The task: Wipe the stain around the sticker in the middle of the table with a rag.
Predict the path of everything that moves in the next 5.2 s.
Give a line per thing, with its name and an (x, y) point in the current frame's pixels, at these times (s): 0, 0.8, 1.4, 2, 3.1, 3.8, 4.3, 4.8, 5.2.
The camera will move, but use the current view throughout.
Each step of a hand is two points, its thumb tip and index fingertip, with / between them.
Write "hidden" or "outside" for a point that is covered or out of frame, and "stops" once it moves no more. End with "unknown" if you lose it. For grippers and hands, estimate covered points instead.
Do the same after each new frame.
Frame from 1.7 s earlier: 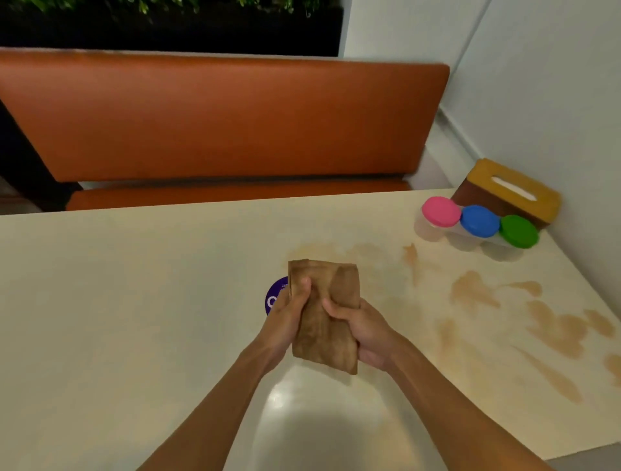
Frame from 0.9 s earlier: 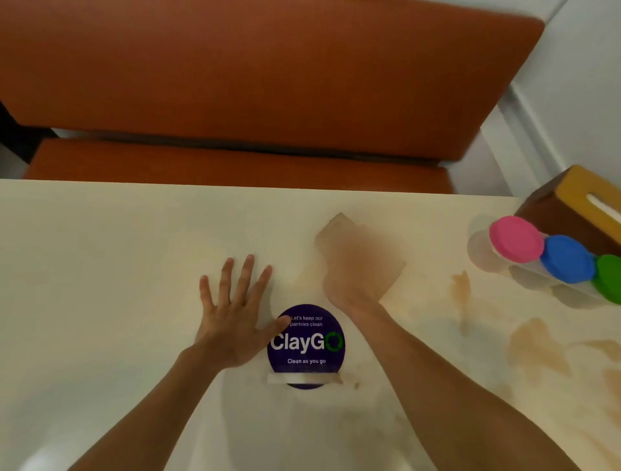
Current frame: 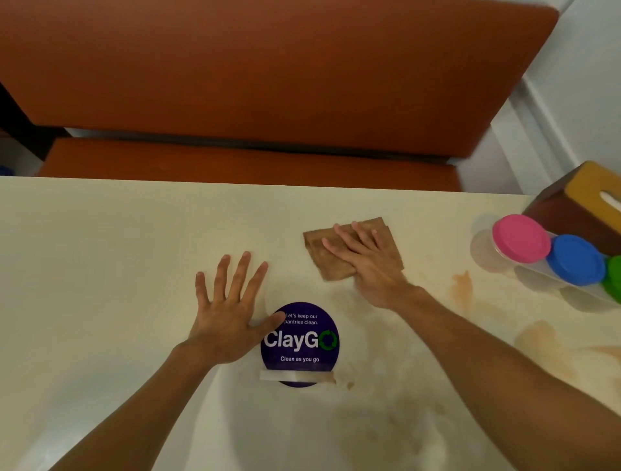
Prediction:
brown folded rag: (353, 250) (385, 254) (380, 313) (378, 270) (437, 269) (428, 305) (449, 327) (461, 302) (425, 321)
left hand: (283, 313)/(262, 260) (284, 312)/(262, 259) (283, 311)/(262, 260) (281, 312)/(261, 262) (430, 278)/(443, 255) (419, 330)/(444, 299) (442, 359)/(470, 325) (478, 327)/(480, 279) (401, 336)/(457, 322)
right hand: (360, 265)/(328, 232) (402, 271)/(362, 241) (396, 329)/(354, 312) (372, 288)/(359, 245) (501, 315)/(494, 300) (535, 348)/(520, 323) (543, 342)/(527, 323) (545, 344)/(529, 324) (520, 356)/(528, 327)

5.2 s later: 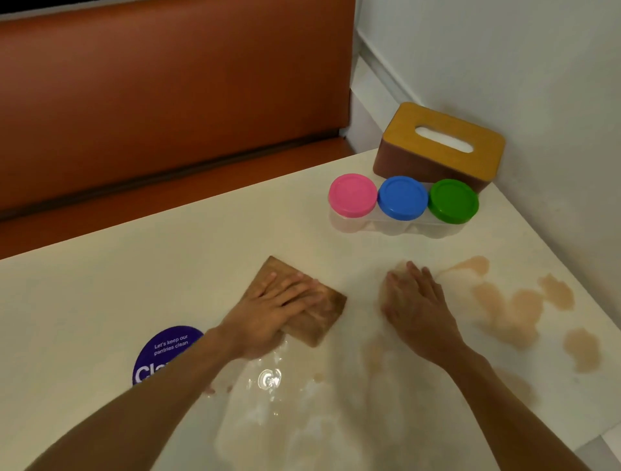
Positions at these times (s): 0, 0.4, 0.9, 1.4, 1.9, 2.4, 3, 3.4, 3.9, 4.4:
brown folded rag: (292, 301) (284, 292) (243, 309) (279, 385) (299, 451) (169, 447) outside outside outside (376, 404)
left hand: (276, 323)/(318, 292) (294, 310)/(308, 266) (238, 332)/(271, 300) (282, 422)/(306, 365) outside/(331, 453) outside/(178, 412) outside/(303, 451) outside outside/(262, 431) outside/(161, 434)
right hand: (385, 300)/(393, 270) (382, 308)/(384, 274) (382, 309)/(384, 275) (382, 309)/(384, 276) (383, 312)/(385, 278) (385, 311)/(386, 278) (382, 313)/(384, 279) (344, 396)/(341, 365) outside/(218, 467) (360, 412)/(355, 365)

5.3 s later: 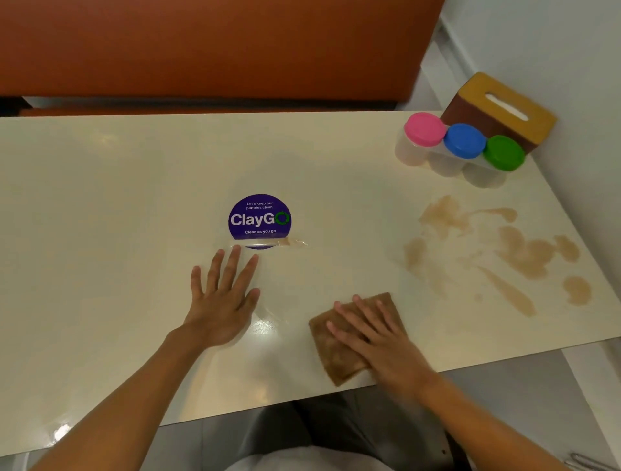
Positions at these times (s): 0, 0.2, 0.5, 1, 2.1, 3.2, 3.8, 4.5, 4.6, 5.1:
brown folded rag: (357, 336) (361, 294) (301, 294) (340, 314) (354, 323) (431, 298) (418, 307) (388, 322) (398, 347) (435, 302)
left hand: (254, 289)/(251, 255) (253, 286)/(251, 253) (239, 282)/(250, 252) (235, 283)/(248, 252) (289, 284)/(290, 264) (363, 269)/(361, 242) (356, 268)/(360, 242) (337, 265)/(355, 242) (338, 264)/(356, 242) (348, 265)/(355, 243)
right hand: (368, 357)/(333, 317) (347, 310)/(341, 266) (284, 312)/(281, 263) (343, 328)/(313, 298) (365, 329)/(348, 304) (433, 311)/(405, 290) (415, 329)/(392, 297) (376, 350)/(361, 307) (391, 373)/(365, 342) (424, 319)/(408, 283)

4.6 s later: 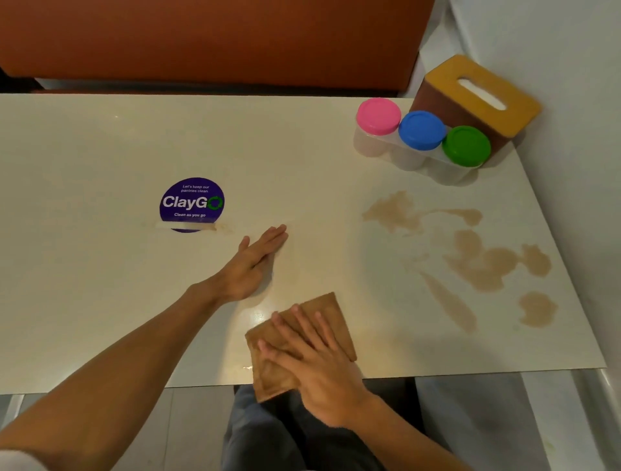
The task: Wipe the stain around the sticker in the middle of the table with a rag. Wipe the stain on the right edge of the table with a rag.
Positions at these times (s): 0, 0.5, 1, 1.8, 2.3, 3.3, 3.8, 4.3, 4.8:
brown folded rag: (301, 346) (355, 304) (414, 340) (368, 281) (362, 232) (351, 239) (401, 216) (386, 214) (398, 278)
left hand: (262, 253)/(285, 233) (272, 255)/(286, 234) (276, 255)/(289, 235) (343, 281)/(335, 246) (387, 213)/(380, 220) (356, 262)/(373, 232) (416, 236)/(422, 205) (408, 225)/(406, 191) (398, 312)/(428, 281)
right hand: (292, 373)/(259, 336) (344, 320)/(326, 280) (424, 357)/(387, 326) (373, 290)/(361, 274) (372, 212)/(370, 202) (475, 245)/(462, 227) (478, 248)/(467, 226) (473, 254)/(471, 228) (472, 252)/(476, 226)

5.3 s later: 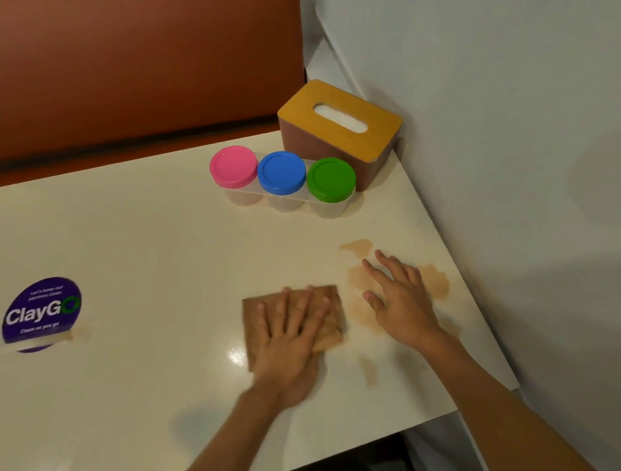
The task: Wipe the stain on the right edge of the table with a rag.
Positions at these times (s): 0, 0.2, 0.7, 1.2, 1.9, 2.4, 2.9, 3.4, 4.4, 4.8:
brown folded rag: (292, 326) (347, 388) (230, 317) (355, 391) (382, 368) (439, 309) (444, 366) (405, 367) (372, 379) (418, 331)
left hand: (312, 354)/(322, 301) (377, 445)/(383, 376) (249, 322)/(261, 283) (379, 447)/(379, 371) (380, 327)/(395, 331) (338, 298)/(338, 261) (313, 296)/(318, 257) stops
right hand: (367, 293)/(365, 261) (366, 291)/(366, 259) (402, 288)/(391, 273) (412, 301)/(396, 285) (370, 354)/(362, 320) (438, 325)/(424, 291) (417, 370)/(448, 327) (384, 388)/(387, 329) (366, 402)/(344, 348) (404, 345)/(397, 295)

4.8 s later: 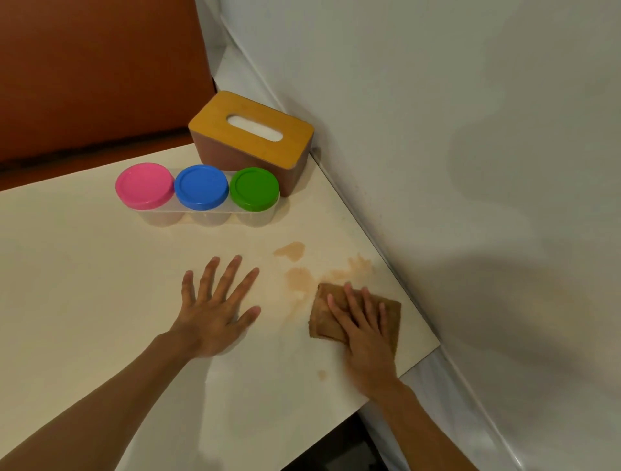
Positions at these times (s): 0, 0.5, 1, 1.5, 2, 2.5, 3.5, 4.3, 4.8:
brown folded rag: (355, 319) (321, 391) (335, 226) (342, 302) (352, 268) (335, 216) (315, 249) (330, 343) (288, 336)
left hand: (256, 307)/(254, 266) (256, 306)/(255, 268) (257, 305)/(255, 266) (259, 305)/(254, 265) (258, 302)/(253, 262) (258, 301)/(253, 262) (254, 300)/(246, 261) (222, 299)/(228, 266) (205, 327)/(202, 288)
right hand: (346, 334)/(332, 290) (318, 416)/(287, 382) (354, 242)/(333, 214) (338, 321)/(320, 283) (336, 279)/(339, 239) (315, 223)/(323, 191) (304, 266)/(298, 221) (344, 359)/(302, 334) (287, 361)/(258, 317)

